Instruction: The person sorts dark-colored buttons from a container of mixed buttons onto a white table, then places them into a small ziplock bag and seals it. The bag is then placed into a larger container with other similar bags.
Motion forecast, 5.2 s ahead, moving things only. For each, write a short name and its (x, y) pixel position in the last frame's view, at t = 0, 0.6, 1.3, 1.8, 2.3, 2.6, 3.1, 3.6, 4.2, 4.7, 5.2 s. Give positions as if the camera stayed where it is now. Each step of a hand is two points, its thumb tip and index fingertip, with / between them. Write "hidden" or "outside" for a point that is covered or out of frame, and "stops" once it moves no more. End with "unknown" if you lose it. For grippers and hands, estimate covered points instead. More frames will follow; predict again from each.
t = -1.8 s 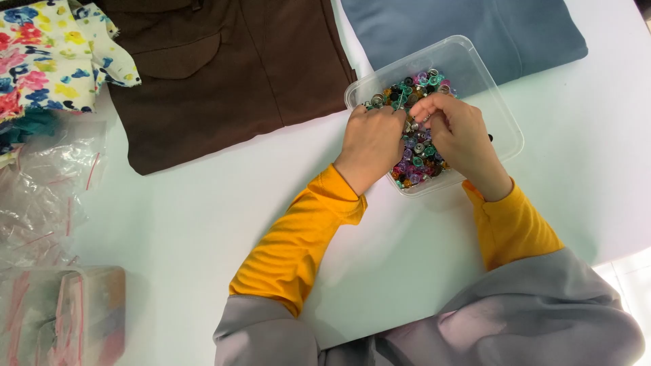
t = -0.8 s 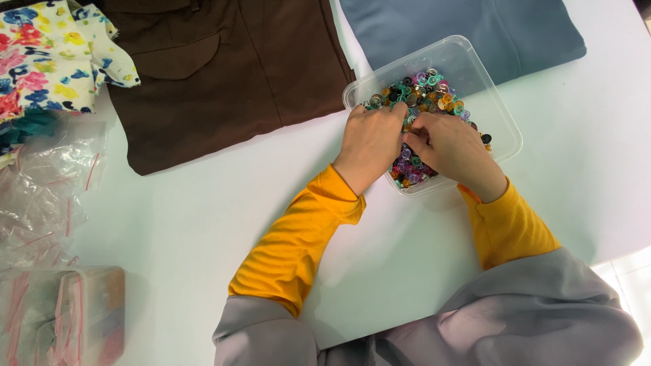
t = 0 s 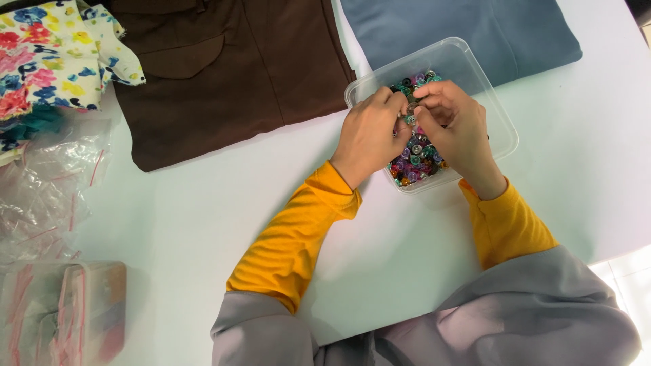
dark brown button: hidden (337, 224) (289, 170) (293, 167) stops
dark brown button: hidden (327, 146) (276, 173) stops
dark brown button: hidden hidden hidden hidden hidden hidden hidden hidden hidden (429, 109) (441, 101)
dark brown button: hidden hidden hidden hidden hidden hidden hidden hidden hidden (422, 110) (404, 116)
left hand: (399, 123)/(400, 115) (328, 149)/(324, 143) (274, 173)/(276, 172) (282, 183)/(270, 163) (278, 184)/(274, 169) (282, 186)/(274, 164) (379, 200)/(380, 184) (409, 146)/(400, 121) (400, 129)/(405, 107) (430, 117)/(434, 107) (411, 120)/(414, 105)
right hand: (422, 109)/(416, 98) (343, 229)/(334, 235) (288, 173)/(285, 171) (289, 179)/(286, 167) (292, 178)/(289, 166) (295, 178)/(291, 164) (423, 148)/(416, 141) (433, 147)/(424, 128) (434, 129)/(427, 131) (441, 113)/(431, 108) (439, 102)/(439, 97)

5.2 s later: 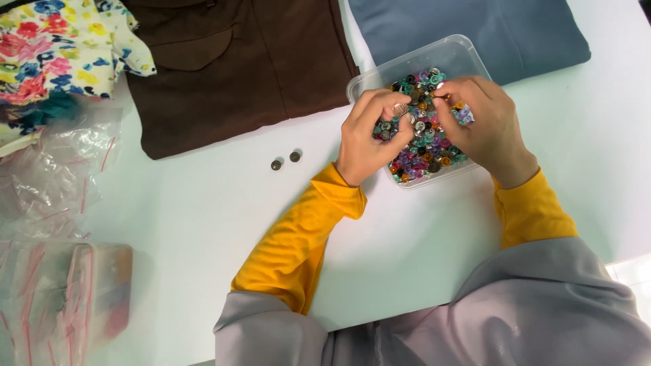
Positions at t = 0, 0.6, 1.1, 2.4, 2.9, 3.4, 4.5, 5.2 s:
dark brown button: (439, 96) (268, 191) (253, 177) (255, 173) stops
dark brown button: (400, 109) (218, 170) (232, 175) (238, 177) stops
left hand: (406, 113)/(409, 98) (220, 176)/(209, 169) (234, 182)/(232, 173) (241, 183)/(237, 173) (273, 202)/(270, 190) (416, 153)/(412, 124) (406, 136)/(413, 110) (402, 130)/(406, 122)
right hand: (437, 96)/(436, 91) (266, 191)/(261, 192) (244, 174)/(251, 176) (251, 179)/(254, 172) (318, 210)/(319, 202) (434, 138)/(431, 94) (433, 124)/(430, 119) (443, 110)/(437, 103)

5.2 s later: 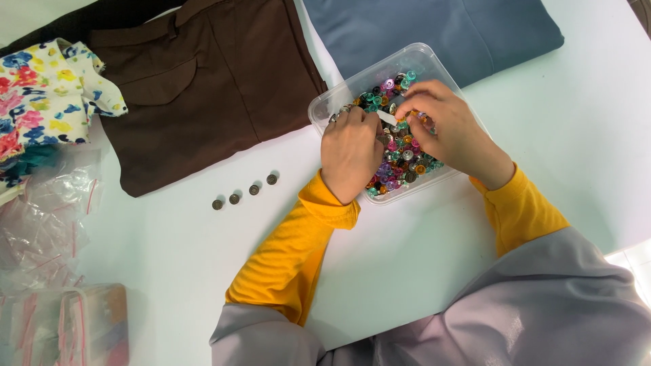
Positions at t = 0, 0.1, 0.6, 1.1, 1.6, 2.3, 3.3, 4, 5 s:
dark brown button: hidden hidden hidden hidden (399, 108) hidden (280, 191) stops
dark brown button: hidden hidden hidden hidden (387, 125) (263, 217) (259, 205) (258, 202) hidden
left hand: (372, 141)/(375, 132) (370, 140)/(373, 128) (384, 143)/(385, 139) (384, 144)/(385, 134) (387, 132)/(384, 123) (261, 224)/(261, 216) (256, 214)/(254, 211) (254, 213)/(254, 208) (280, 221)/(278, 212)
right hand: (407, 118)/(400, 113) (408, 128)/(396, 123) (404, 141)/(404, 128) (396, 141)/(402, 130) (406, 116)/(397, 107) (291, 245)/(285, 251) (276, 192)/(275, 190) (273, 194)/(275, 189) (276, 220)/(272, 213)

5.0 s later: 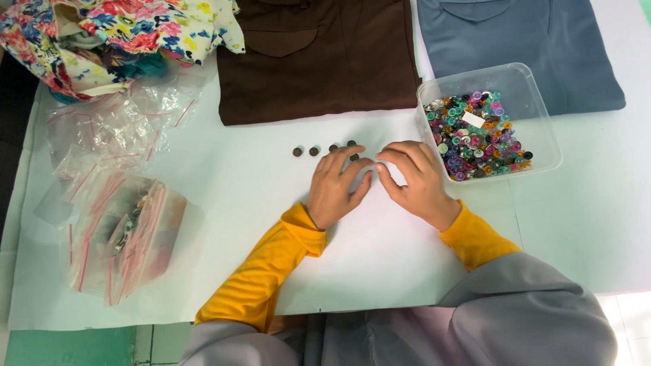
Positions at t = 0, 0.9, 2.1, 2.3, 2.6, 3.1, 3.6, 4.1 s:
dark brown button: hidden hidden hidden hidden hidden (525, 116) (357, 198) (314, 167)
dark brown button: hidden hidden hidden hidden hidden hidden (322, 174) (298, 166)
left hand: (368, 172)/(370, 163) (442, 136)/(451, 129) (461, 133)/(473, 126) (461, 130)/(469, 131) (453, 132)/(459, 133) (482, 119)/(491, 113) (318, 172)/(326, 170) (293, 167)/(295, 164)
right hand: (378, 163)/(377, 156) (481, 151)/(473, 136) (490, 134)/(484, 131) (490, 137)/(483, 133) (491, 130)/(487, 126) (542, 117)/(526, 117) (365, 193)/(356, 197) (314, 159)/(308, 149)

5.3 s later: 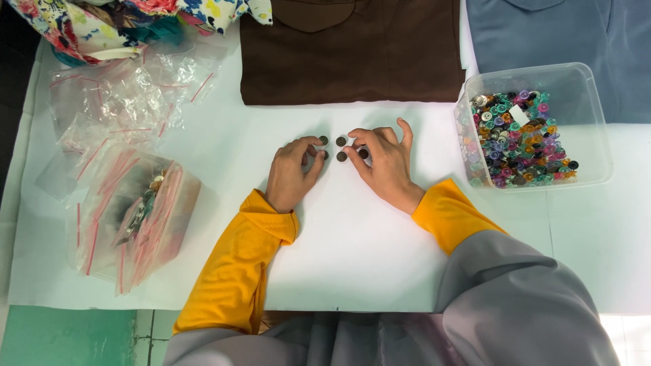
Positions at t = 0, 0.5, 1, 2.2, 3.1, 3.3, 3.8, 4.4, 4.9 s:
dark brown button: hidden hidden hidden hidden (554, 120) (553, 121) (320, 140) (292, 142) (293, 145)
dark brown button: hidden hidden hidden hidden hidden hidden (285, 148) (298, 153) (297, 159)
left hand: (321, 153)/(320, 145) (367, 177)/(365, 166) (503, 171)/(517, 136) (534, 138)/(547, 132) (502, 135)/(514, 128) (432, 150)/(436, 148) (281, 149)/(279, 145) (292, 153)/(291, 150) (253, 134)/(246, 123)
right hand: (347, 148)/(351, 137) (410, 179)/(412, 173) (524, 166)/(528, 126) (527, 150)/(532, 157) (544, 127)/(550, 128) (555, 123)/(570, 126) (326, 138)/(318, 140) (296, 138)/(296, 141) (272, 137)/(264, 126)

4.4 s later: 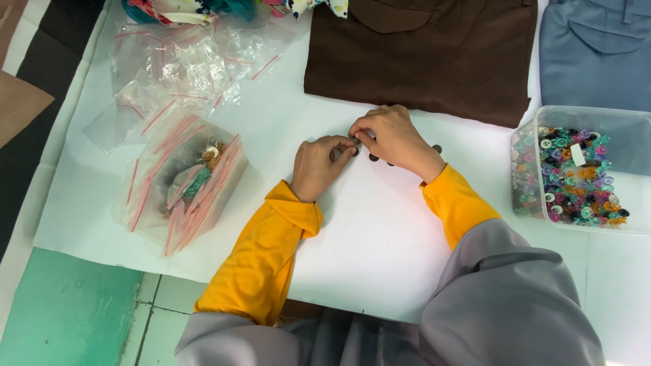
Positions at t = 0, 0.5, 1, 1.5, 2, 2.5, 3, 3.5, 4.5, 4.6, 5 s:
small clear ziplock bag with red strip: hidden (272, 62) (252, 78) (268, 96) (279, 124) (325, 143) (362, 150) (359, 142) (373, 133) (376, 133) (378, 128)
left hand: (352, 150)/(351, 147) (319, 123)/(315, 111) (278, 99)/(274, 83) (292, 111)/(287, 99) (298, 132)/(301, 138) (335, 142)/(334, 130) (367, 162)/(367, 137) (352, 139)/(357, 132) (350, 133)/(341, 135) (348, 130)/(340, 131) (349, 130)/(350, 129)
right hand: (359, 135)/(357, 139) (341, 130)/(334, 118) (264, 95)/(262, 89) (281, 96)/(281, 89) (305, 113)/(296, 107) (331, 159)/(331, 128) (378, 159)/(379, 150) (354, 168)/(364, 135) (402, 135)/(400, 137) (406, 133)/(404, 136) (413, 134)/(407, 136)

